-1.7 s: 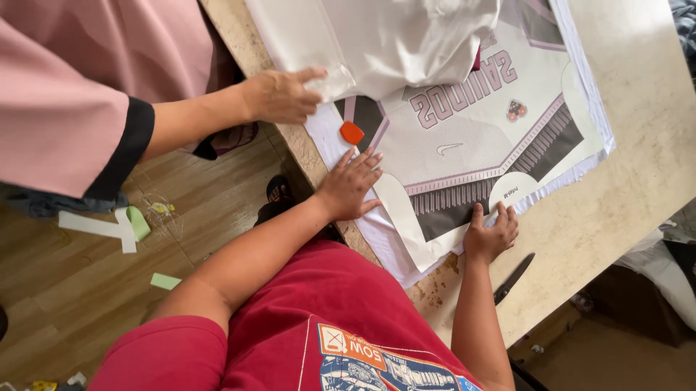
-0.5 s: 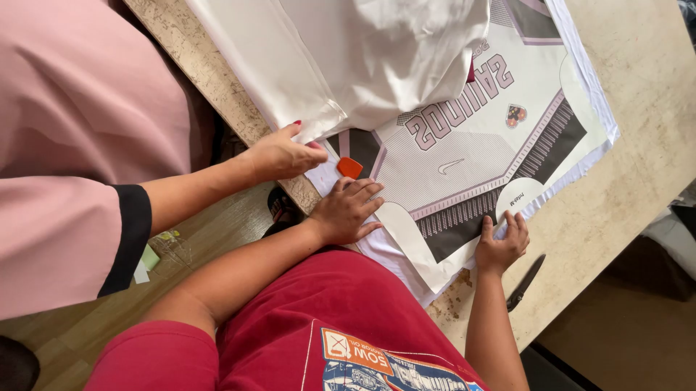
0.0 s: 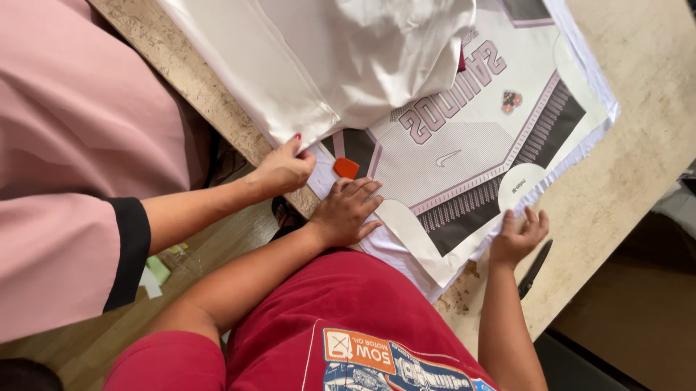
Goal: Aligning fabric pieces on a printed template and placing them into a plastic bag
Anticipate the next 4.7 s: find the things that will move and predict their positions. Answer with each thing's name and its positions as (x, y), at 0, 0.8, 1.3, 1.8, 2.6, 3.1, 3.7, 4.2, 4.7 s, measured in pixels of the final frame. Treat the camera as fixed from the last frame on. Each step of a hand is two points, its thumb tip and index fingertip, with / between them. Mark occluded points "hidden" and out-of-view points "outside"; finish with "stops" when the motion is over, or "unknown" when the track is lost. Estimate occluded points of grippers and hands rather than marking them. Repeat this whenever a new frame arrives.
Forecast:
left hand: (380, 222)/(381, 198) (384, 221)/(383, 196) (387, 217)/(391, 180) (382, 217)/(382, 194) (386, 210)/(384, 190) (400, 211)/(394, 203) (384, 221)/(377, 219) stops
right hand: (506, 211)/(526, 208) (572, 262)/(585, 274) (600, 279)/(578, 278) (459, 170)/(465, 167) (580, 267)/(594, 282) stops

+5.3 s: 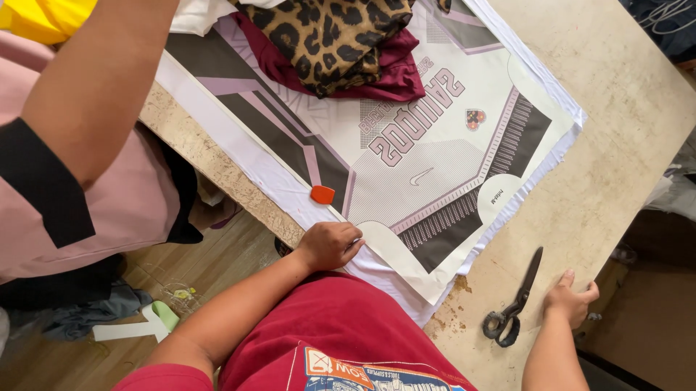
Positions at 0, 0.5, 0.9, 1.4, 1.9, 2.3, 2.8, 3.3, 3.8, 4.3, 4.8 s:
black scissors: (517, 302) (517, 302) (517, 302) (517, 302) (517, 302) (517, 302) (517, 302) (522, 280) (436, 219) stops
left hand: (361, 241)/(355, 241) (361, 241)/(355, 241) (360, 244)/(355, 242) (342, 225)/(338, 198) (343, 226)/(337, 199) (344, 227)/(337, 199) (331, 217)/(336, 202) (326, 213)/(335, 203) (344, 215)/(347, 207) (349, 213)/(349, 205) (351, 213)/(351, 205)
right hand: (573, 271)/(591, 286) (572, 271)/(591, 286) (557, 264)/(561, 269) (431, 245)/(457, 225) (446, 247)/(466, 233) (449, 246)/(474, 235) (490, 268)/(513, 266) (520, 279)/(532, 277) (438, 224)/(446, 210) (430, 223)/(436, 210) (429, 223)/(437, 211)

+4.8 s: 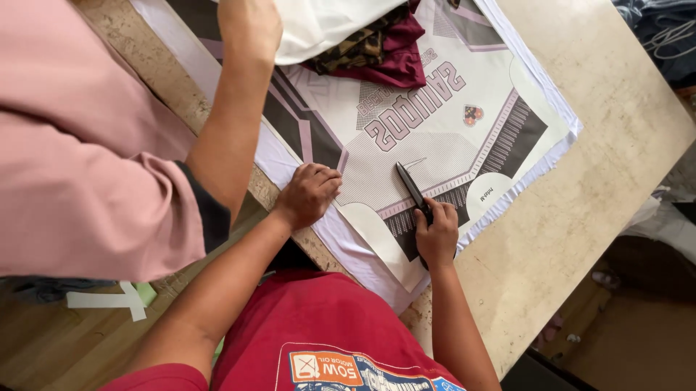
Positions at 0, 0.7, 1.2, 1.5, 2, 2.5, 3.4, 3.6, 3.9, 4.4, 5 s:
left hand: (339, 189)/(340, 182) (340, 189)/(339, 184) (340, 190)/(340, 183) (338, 188)/(339, 182) (330, 186)/(331, 176) (328, 192)/(326, 185) (332, 201)/(322, 181) (331, 201)/(321, 181) (329, 201)/(321, 181) (324, 204)/(320, 199) (325, 210)/(316, 215)

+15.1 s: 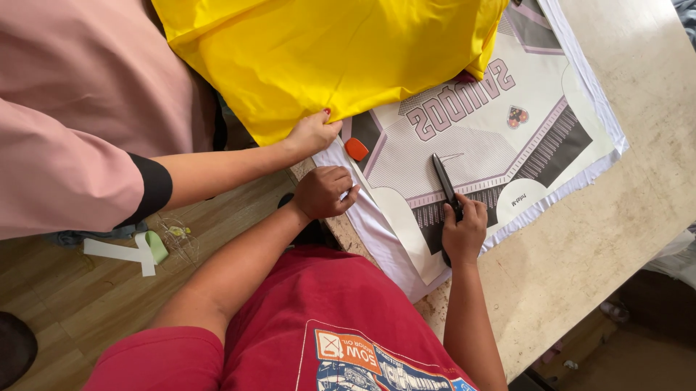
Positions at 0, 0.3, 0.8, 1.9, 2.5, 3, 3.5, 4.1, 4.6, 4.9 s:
left hand: (357, 186)/(344, 192) (357, 186)/(343, 191) (357, 185)/(344, 190) (357, 185)/(345, 191) (340, 176)/(328, 181) (358, 186)/(344, 191) stops

